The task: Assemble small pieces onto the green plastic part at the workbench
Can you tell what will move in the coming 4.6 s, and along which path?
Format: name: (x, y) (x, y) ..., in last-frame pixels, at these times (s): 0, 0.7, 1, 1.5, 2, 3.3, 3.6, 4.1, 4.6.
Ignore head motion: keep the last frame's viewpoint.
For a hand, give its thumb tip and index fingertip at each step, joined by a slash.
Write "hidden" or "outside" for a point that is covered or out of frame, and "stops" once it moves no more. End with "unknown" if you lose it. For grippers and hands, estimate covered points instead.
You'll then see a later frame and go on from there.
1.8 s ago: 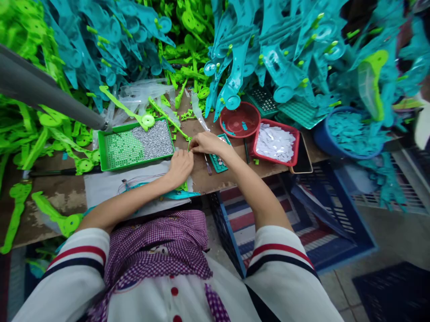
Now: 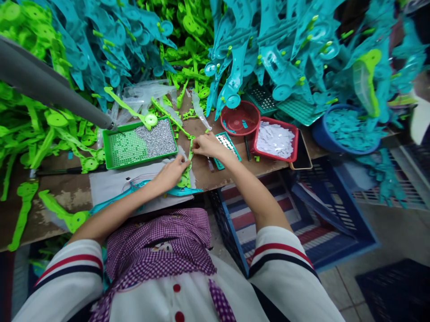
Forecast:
left hand: (180, 168)/(190, 164) (185, 165)/(185, 167) (183, 162)/(183, 164) (189, 166)/(185, 169) (190, 167)/(186, 167) (182, 171)/(187, 168) (181, 172)/(187, 168) (184, 171)/(189, 167) (182, 177)/(187, 174)
right hand: (194, 150)/(194, 150) (193, 153)/(193, 152) (194, 152)/(194, 152) (194, 152)/(194, 151) (193, 152)/(193, 151) (194, 164)/(187, 158) (194, 167)/(187, 162) (188, 165)/(184, 164) (187, 166)/(184, 166)

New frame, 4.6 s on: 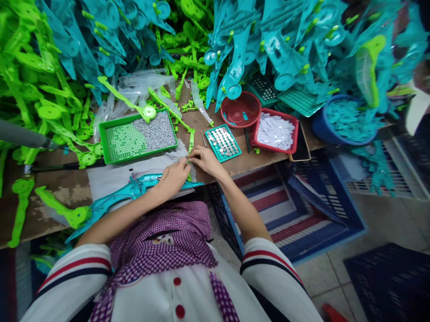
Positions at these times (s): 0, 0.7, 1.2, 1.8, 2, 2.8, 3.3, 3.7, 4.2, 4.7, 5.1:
left hand: (183, 171)/(188, 168) (174, 172)/(184, 171) (174, 176)/(181, 174) (172, 175)/(183, 172) (172, 171)/(179, 171) (165, 184)/(172, 183) (162, 183)/(172, 181) (155, 177)/(165, 179) (162, 175)/(167, 180) (155, 175)/(167, 177) (144, 186)/(154, 178)
right hand: (188, 159)/(185, 159) (188, 160)/(187, 162) (188, 160)/(186, 162) (195, 173)/(181, 169) (194, 174)/(182, 170) (191, 173)/(183, 169) (173, 184)/(168, 178) (174, 184)/(168, 179) (174, 185)/(168, 179) (181, 125)/(177, 108) (201, 114)/(199, 112)

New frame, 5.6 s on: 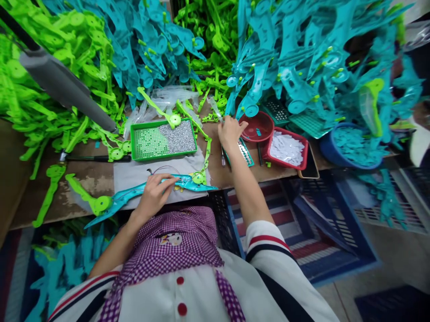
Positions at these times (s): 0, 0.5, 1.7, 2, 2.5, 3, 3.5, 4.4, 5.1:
clear plastic blade piece: (216, 110) (238, 161) hidden hidden hidden (214, 180) (208, 219) (231, 162) (218, 159)
left hand: (173, 183)/(179, 179) (183, 166)/(186, 165) (175, 177)/(184, 180) (180, 179)/(184, 181) (179, 179)/(182, 182) (180, 180)/(184, 181) (200, 171)/(202, 170) (199, 174)/(206, 169) (198, 174)/(207, 162)
right hand: (223, 122)/(222, 122) (251, 159)/(249, 161) (190, 189)/(186, 179) (188, 181)/(189, 181) (187, 181)/(189, 180) (206, 175)/(204, 174) (204, 209)/(197, 210) (221, 154)/(222, 153) (213, 157)/(214, 154)

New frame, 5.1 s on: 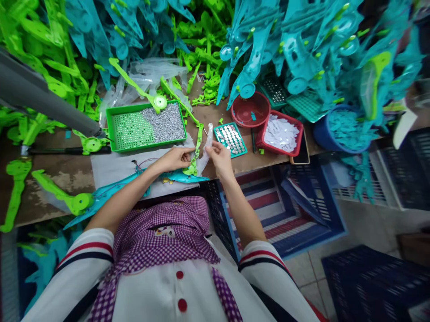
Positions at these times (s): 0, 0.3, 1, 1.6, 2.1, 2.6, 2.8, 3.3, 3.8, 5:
right hand: (203, 145)/(205, 141) (199, 145)/(202, 142) (198, 147)/(202, 140) (202, 146)/(201, 137) (199, 143)/(203, 138) (203, 144)/(205, 138) (204, 143)/(200, 142) (205, 140)/(202, 138) (212, 130)/(210, 130) (209, 141)/(208, 143)

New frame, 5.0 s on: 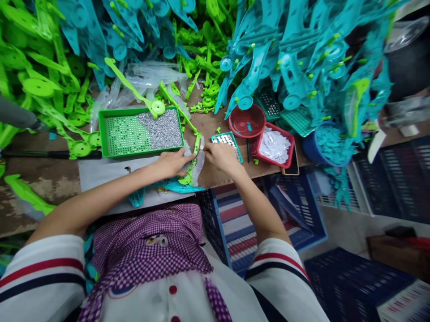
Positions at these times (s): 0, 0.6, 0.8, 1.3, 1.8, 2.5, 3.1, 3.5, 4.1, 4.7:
clear plastic blade piece: (199, 163) (199, 163) (199, 163) (199, 162) (199, 162) (199, 162) (207, 158) (208, 155) stops
left hand: (184, 173)/(196, 154) (185, 172)/(195, 154) (184, 173)/(197, 160) (185, 172)/(196, 160) (185, 174)/(195, 164) (185, 173)/(194, 161) (184, 173)/(199, 155) (184, 173)/(195, 159) stops
right hand: (207, 150)/(205, 152) (204, 153)/(202, 155) (205, 154)/(201, 155) (208, 148)/(206, 149) (201, 148)/(199, 144) (194, 152)/(199, 156) (207, 152)/(214, 152) (204, 159)/(196, 153) (205, 155)/(198, 152) (206, 155)/(209, 157)

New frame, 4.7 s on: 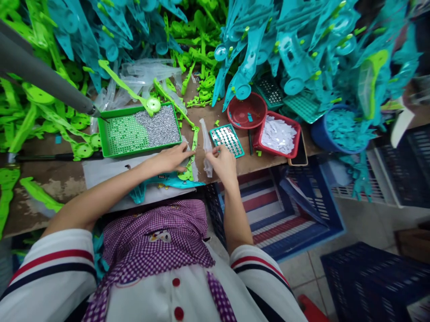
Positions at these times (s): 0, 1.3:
clear plastic blade piece: (207, 148) (198, 154)
right hand: (204, 149)/(207, 151) (195, 156)/(202, 159)

